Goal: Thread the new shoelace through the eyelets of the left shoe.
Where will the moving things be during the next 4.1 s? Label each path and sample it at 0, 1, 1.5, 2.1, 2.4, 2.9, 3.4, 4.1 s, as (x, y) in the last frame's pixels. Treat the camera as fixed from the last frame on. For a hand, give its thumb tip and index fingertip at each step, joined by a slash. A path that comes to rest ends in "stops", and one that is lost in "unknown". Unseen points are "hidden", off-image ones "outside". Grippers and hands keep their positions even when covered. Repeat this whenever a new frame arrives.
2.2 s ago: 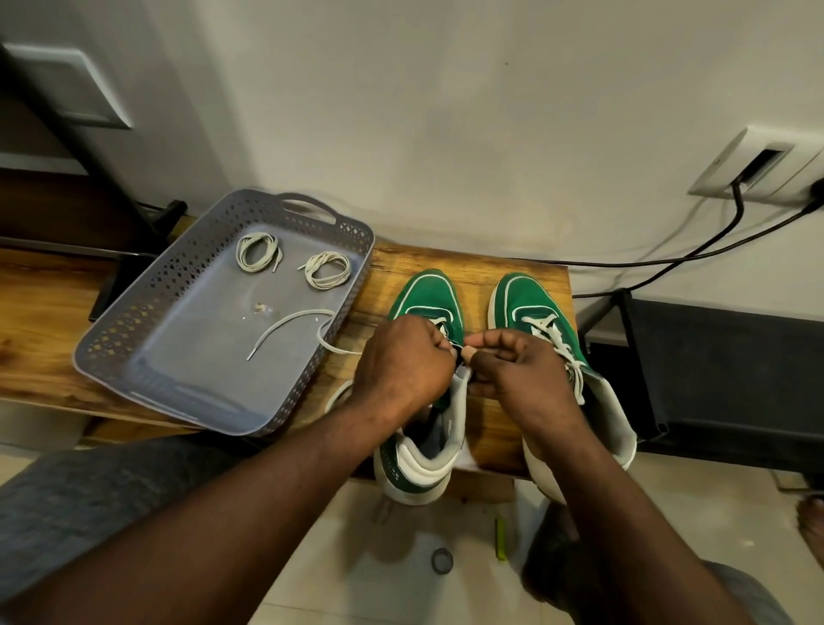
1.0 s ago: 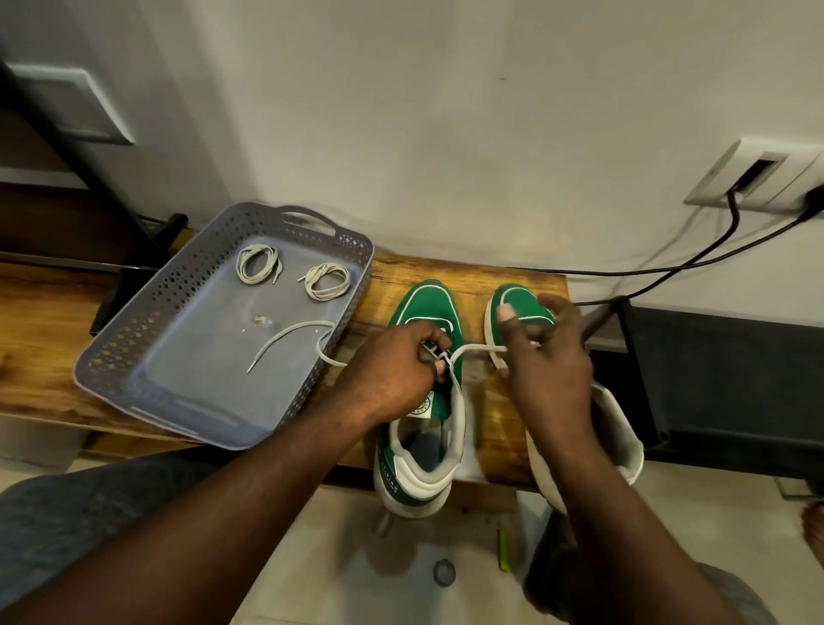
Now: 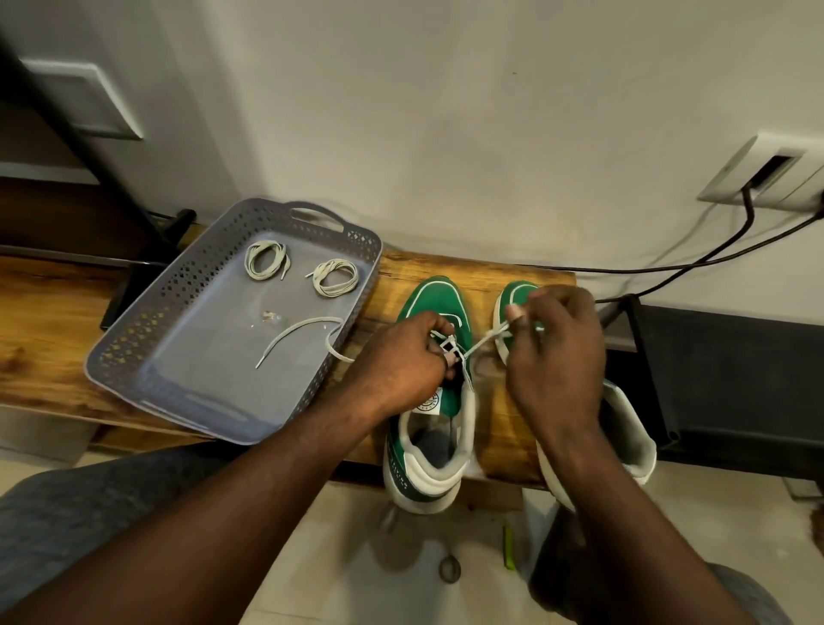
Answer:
green and white sneaker: (435, 399) (440, 394) (435, 389) (437, 384) (432, 382) stops
long white shoelace: (470, 350) (444, 347) (443, 346) (442, 338) (443, 337) (507, 309) (480, 297) (472, 327)
left hand: (449, 355)/(456, 329) (426, 377)/(441, 317) (442, 335)/(408, 356) (404, 349)/(405, 345) (416, 322)/(409, 339) (494, 307)/(502, 318) (422, 300)/(420, 305) (476, 319)/(481, 321)
right hand: (516, 309)/(517, 315) (461, 343)/(467, 344) (464, 338)/(474, 360) (487, 339)/(487, 363) (489, 337)/(487, 366) (535, 290)/(515, 318) (606, 296)/(583, 313) (499, 313)/(485, 341)

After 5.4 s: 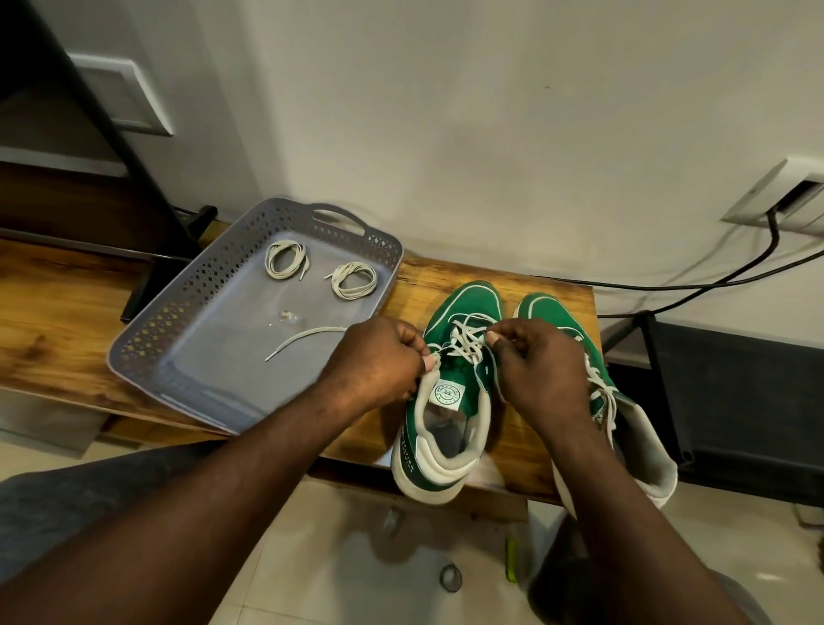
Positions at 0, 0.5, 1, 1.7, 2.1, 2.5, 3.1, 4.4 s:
long white shoelace: (465, 343) (456, 342) (449, 346) (436, 353) (452, 351) (444, 353) (452, 346) (450, 346)
left hand: (435, 355)/(433, 359) (432, 354)/(430, 359) (430, 358)/(426, 361) (352, 299)/(349, 309) (440, 348)/(441, 341) (376, 329)/(379, 313) (423, 345)/(430, 330) (426, 325)/(440, 318)
right hand: (494, 332)/(493, 323) (482, 321)/(471, 324) (454, 361)/(453, 354) (454, 375)/(458, 356) (450, 379)/(456, 357) (456, 377)/(459, 358) (449, 360)/(462, 353) (469, 375)/(467, 336)

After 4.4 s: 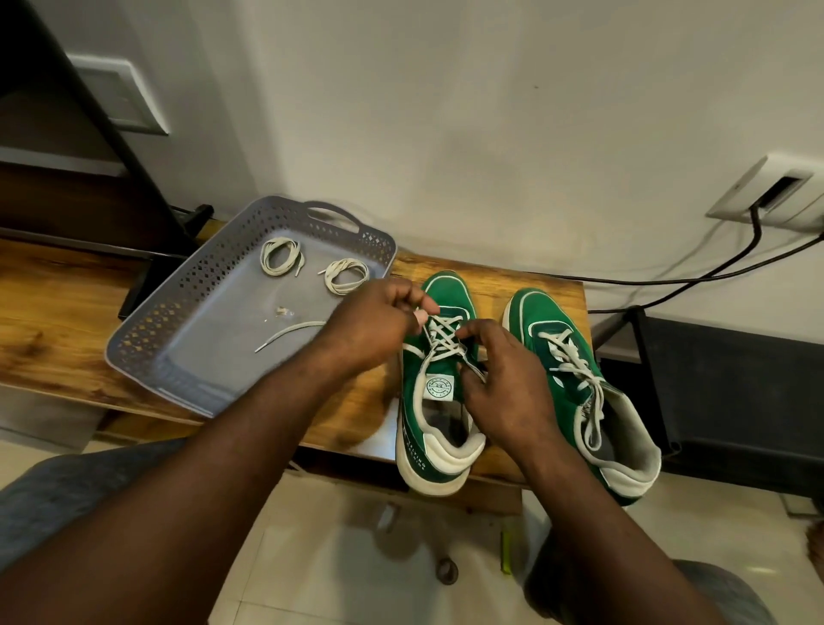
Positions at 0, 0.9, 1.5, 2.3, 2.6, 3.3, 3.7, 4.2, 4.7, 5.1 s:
green and white sneaker: (440, 383) (439, 382) (439, 382) (439, 382) (446, 387) (457, 410) (459, 406) (452, 396) stops
long white shoelace: (443, 339) (444, 332) (446, 332) (440, 342) (467, 351) (476, 355) (475, 355) (474, 357) (482, 356) (486, 353)
left hand: (420, 319)/(434, 311) (437, 259)/(461, 255) (450, 301)/(468, 302) (459, 311)/(457, 301) (459, 356)/(460, 352) (459, 355)/(462, 353) (468, 356)/(462, 350) (463, 370)/(457, 356) stops
right hand: (462, 367)/(460, 329) (493, 317)/(499, 304) (484, 317)/(480, 305) (463, 361)/(477, 345) (475, 363)/(477, 367) (483, 367)/(476, 367) (490, 351)/(483, 354) (520, 319)/(515, 327) (507, 330)/(498, 349) (523, 323)/(507, 344)

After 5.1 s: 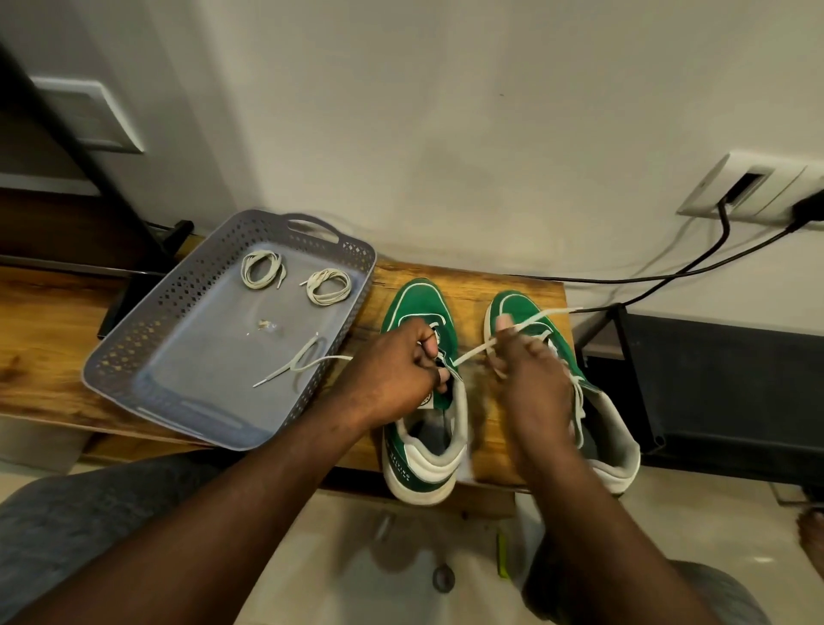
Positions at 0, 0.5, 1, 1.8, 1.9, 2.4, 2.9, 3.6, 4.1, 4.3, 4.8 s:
green and white sneaker: (431, 402) (430, 400) (435, 388) (415, 379) (421, 380) (421, 388) stops
long white shoelace: (463, 357) (466, 352) (445, 349) (428, 341) (426, 342) (420, 347) (405, 358) (377, 378) (388, 323) (393, 309) (371, 367)
left hand: (440, 373)/(435, 359) (438, 372)/(436, 352) (431, 373)/(439, 333) (400, 330)/(386, 348) (403, 337)/(390, 356) (379, 294)/(412, 282) (372, 177)/(407, 148) outside outside outside outside
right hand: (498, 326)/(484, 347) (458, 352)/(455, 367) (476, 347)/(470, 356) (485, 354)/(476, 365) (484, 353)/(477, 364) (515, 316)/(492, 314) (592, 144)/(519, 163) outside outside/(459, 43) (503, 48)/(449, 98) (491, 72)/(451, 87)

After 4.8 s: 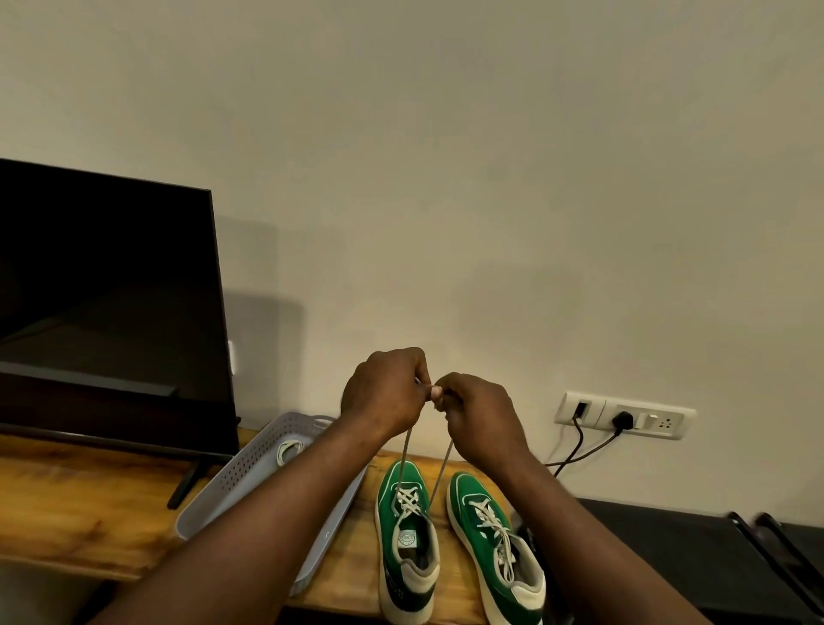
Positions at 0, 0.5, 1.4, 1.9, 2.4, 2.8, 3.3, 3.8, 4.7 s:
long white shoelace: (407, 485) (407, 480) (413, 481) (413, 482) (417, 496) (411, 504) (409, 514) (409, 512) (418, 502)
left hand: (435, 381)/(424, 382) (430, 374)/(419, 382) (410, 437)/(403, 438) (396, 424)/(400, 437) (412, 469)/(400, 474) (397, 497)/(400, 494) (346, 515)/(348, 507) (401, 518)/(403, 510) (400, 500)/(408, 492)
right hand: (442, 395)/(432, 397) (438, 413)/(435, 391) (464, 411)/(456, 412) (461, 440)/(449, 455) (479, 453)/(468, 466) (417, 513)/(432, 492) (464, 531)/(475, 518) (422, 517)/(423, 510) (435, 518)/(428, 503)

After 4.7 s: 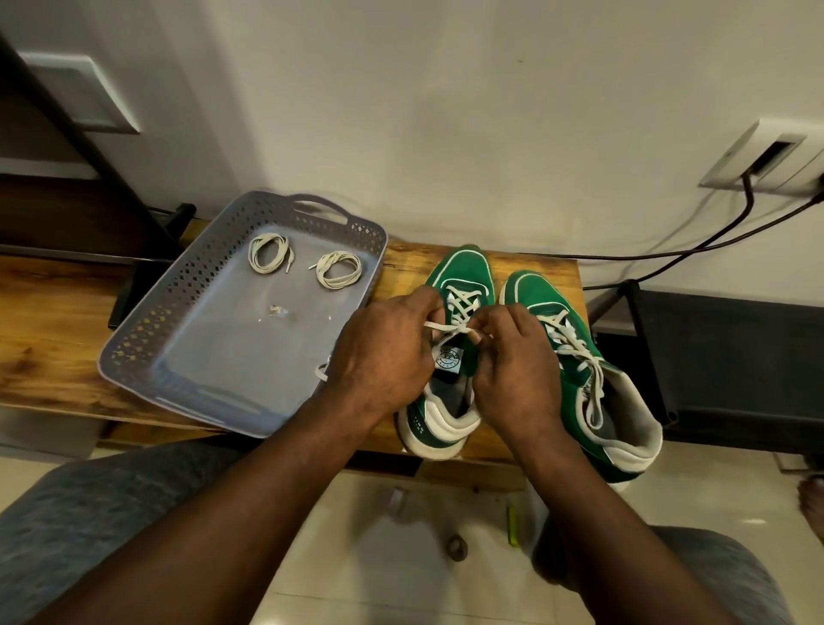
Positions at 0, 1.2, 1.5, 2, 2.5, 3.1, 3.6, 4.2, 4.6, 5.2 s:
long white shoelace: (457, 325) (444, 332) (447, 335) (444, 337) (445, 333) (451, 329) (451, 330) (454, 332) (449, 340) (461, 307)
left hand: (427, 324)/(440, 312) (432, 336)/(429, 334) (437, 335)/(430, 335) (416, 336)/(413, 338) (428, 322)/(447, 327) (441, 311)/(458, 301) (443, 298)/(463, 284) (447, 297)/(456, 289) (423, 298)/(432, 298) (470, 313)/(457, 294)
right hand: (484, 344)/(473, 324) (452, 346)/(465, 338) (458, 349)/(473, 343) (480, 339)/(490, 357) (489, 324)/(475, 320) (498, 305)/(480, 302) (491, 297)/(476, 289) (479, 297)/(471, 277) (493, 306)/(489, 288) (467, 317)/(479, 295)

